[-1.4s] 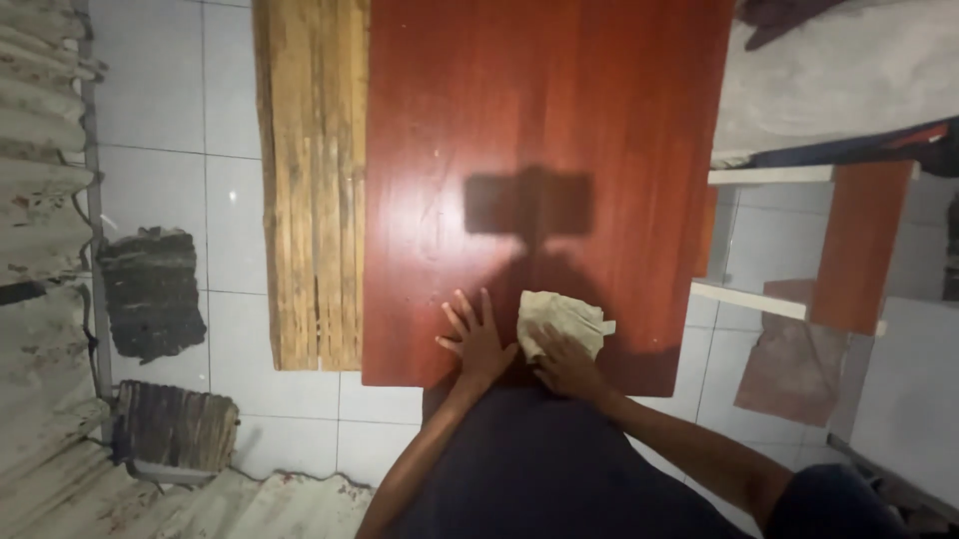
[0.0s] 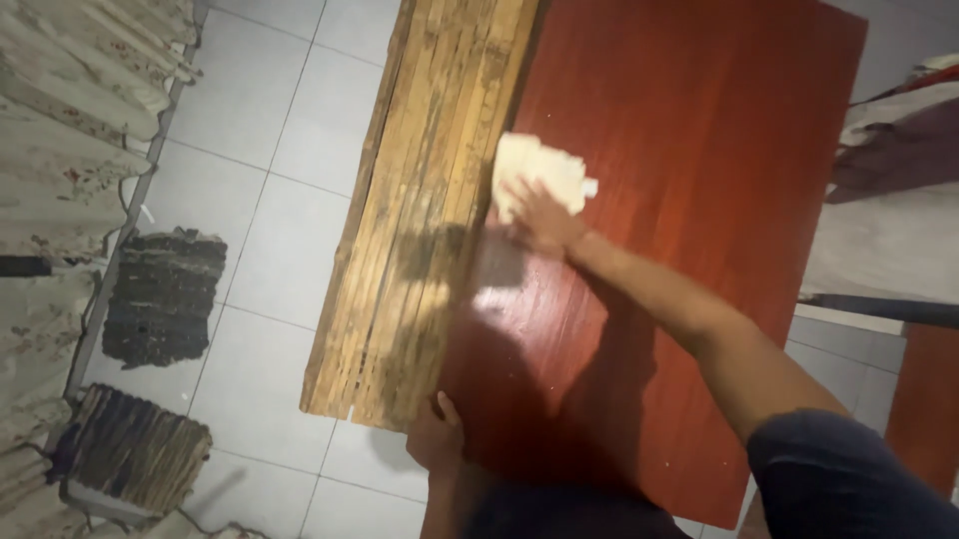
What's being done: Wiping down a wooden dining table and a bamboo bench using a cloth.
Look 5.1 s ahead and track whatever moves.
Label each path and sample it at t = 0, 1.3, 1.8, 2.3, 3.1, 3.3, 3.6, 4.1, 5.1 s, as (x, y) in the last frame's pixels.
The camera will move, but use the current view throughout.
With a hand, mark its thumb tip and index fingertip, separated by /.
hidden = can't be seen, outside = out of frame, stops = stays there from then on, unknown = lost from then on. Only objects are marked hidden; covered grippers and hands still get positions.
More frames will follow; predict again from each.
pale yellow cloth: (539, 177) (564, 78) (545, 334) (725, 383) (757, 151) (704, 156) (618, 223) (557, 477) outside
left hand: (441, 394)/(434, 401) (438, 395)/(438, 402) (437, 401)/(439, 409) (432, 400)/(430, 402) (428, 392)/(428, 402) (434, 393)/(432, 395) (435, 393)/(434, 400) (440, 443)/(424, 430) outside
right hand: (502, 235)/(498, 206) (516, 97)/(530, 75) (515, 391)/(520, 348) (670, 393)/(689, 379) (702, 168)/(712, 155) (646, 190)/(662, 168) (574, 279)/(580, 250) (527, 533)/(525, 499) outside

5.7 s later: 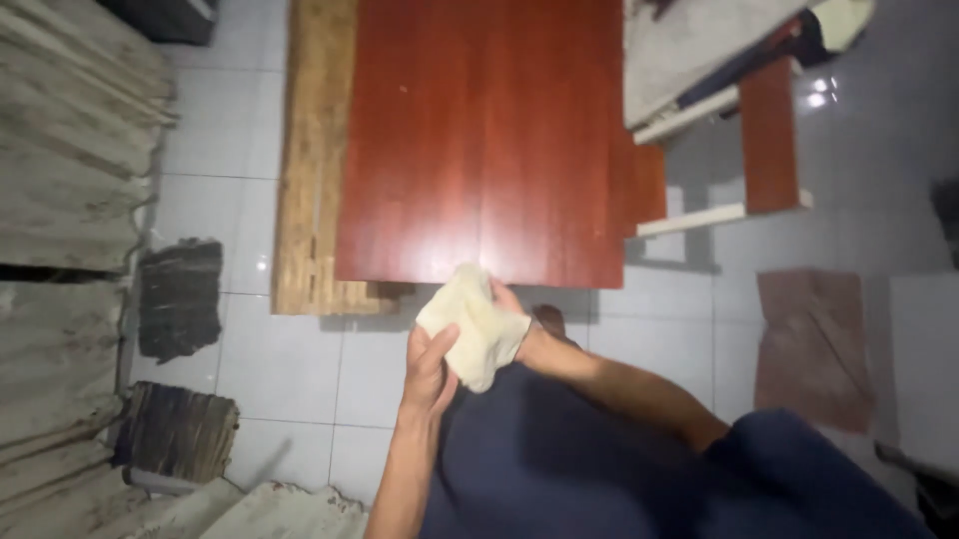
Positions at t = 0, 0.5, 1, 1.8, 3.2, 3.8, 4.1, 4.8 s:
pale yellow cloth: (474, 325) (607, 252) (664, 188) (610, 150) (654, 207) (645, 204) (678, 192) (644, 183)
left hand: (450, 327)/(453, 294) (572, 248)/(556, 231) (496, 268)/(484, 269) (530, 290)/(536, 296) (634, 194)/(646, 200) (595, 182)/(634, 165) (635, 194)/(663, 161) (673, 213)/(673, 162)
right hand: (480, 277)/(450, 285) (613, 224)/(548, 238) (696, 172)/(670, 164) (598, 190)/(583, 170) (684, 150)/(661, 157) (721, 170)/(690, 126) (741, 168)/(641, 163) (695, 169)/(629, 173)

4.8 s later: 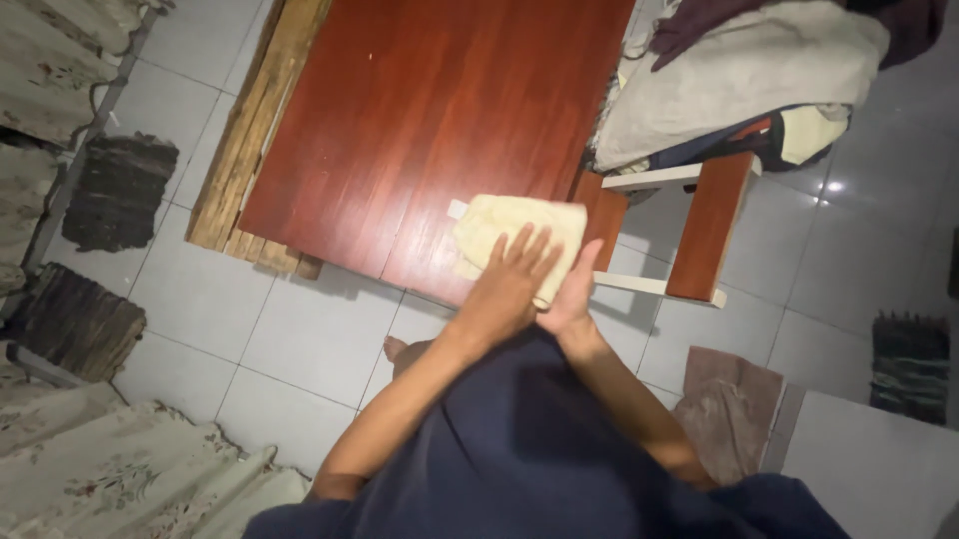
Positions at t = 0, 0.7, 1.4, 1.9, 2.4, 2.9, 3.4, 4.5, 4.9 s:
pale yellow cloth: (518, 244) (571, 283) (598, 174) (502, 262) (523, 217) (574, 88) (482, 219) (223, 331) (127, 310)
left hand: (539, 283)/(549, 233) (566, 267)/(587, 261) (443, 287)/(447, 288) (441, 302)/(445, 307) (438, 306)/(436, 305) (435, 316)/(401, 314) (453, 307)/(454, 307) (270, 498)/(266, 493) (199, 389)/(200, 390)
right hand: (594, 244)/(538, 224) (588, 308)/(611, 257) (583, 185)/(589, 172) (484, 287)/(488, 240) (501, 244)/(511, 202) (541, 102)/(565, 66) (459, 244)/(463, 199) (229, 316)/(213, 326) (131, 284)/(122, 301)

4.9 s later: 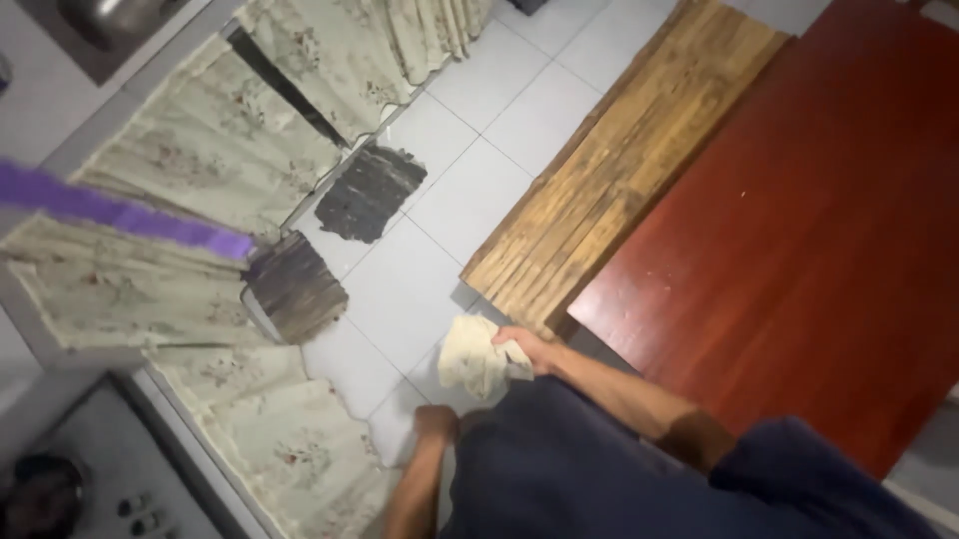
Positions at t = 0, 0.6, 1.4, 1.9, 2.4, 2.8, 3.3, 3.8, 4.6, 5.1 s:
pale yellow cloth: (478, 355) (442, 233) (511, 267) (549, 210) (528, 253) (512, 288) (562, 261) (594, 210) (533, 236) (592, 166)
left hand: (448, 420)/(445, 420) (438, 301)/(445, 301) (510, 207)/(506, 210) (505, 196)/(507, 203) (510, 202)/(508, 209) (516, 194)/(514, 202) (522, 192)/(518, 197) (526, 189)/(522, 195) (518, 190)/(517, 191) (517, 201)/(516, 204)
right hand: (494, 336)/(471, 342) (470, 220)/(454, 222) (492, 267)/(516, 271) (533, 200)/(557, 194) unknown

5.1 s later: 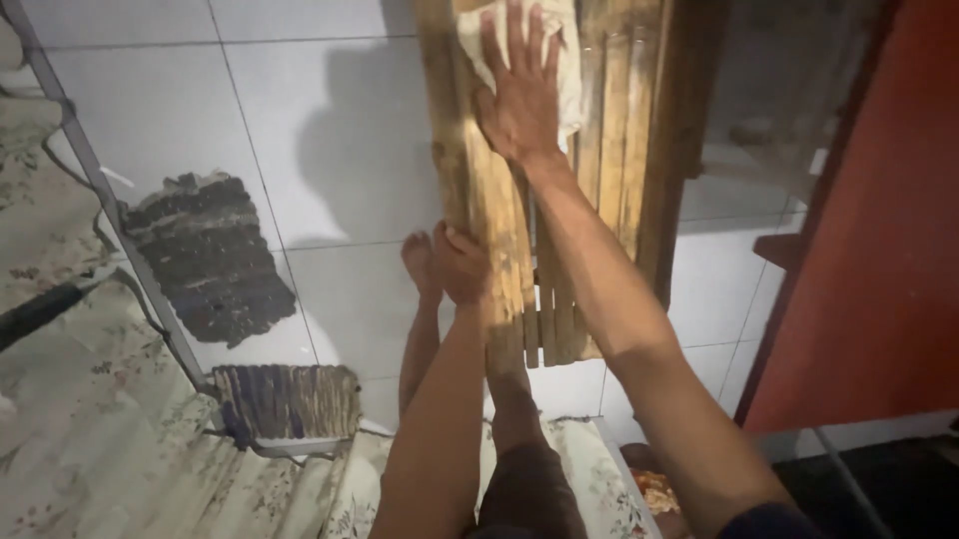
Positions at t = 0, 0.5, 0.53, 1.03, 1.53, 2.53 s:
pale yellow cloth: (523, 63) (615, 294) (622, 304) (605, 171) (477, 19) outside
left hand: (453, 234)/(448, 226) (444, 233)/(444, 227) (443, 234)/(443, 227) (439, 242)/(435, 237) (439, 241)/(435, 233) (433, 197)/(399, 181)
right hand: (475, 90)/(487, 22) (555, 280)/(592, 246) (569, 288)/(606, 260) (551, 155)/(603, 127) (425, 35)/outside outside

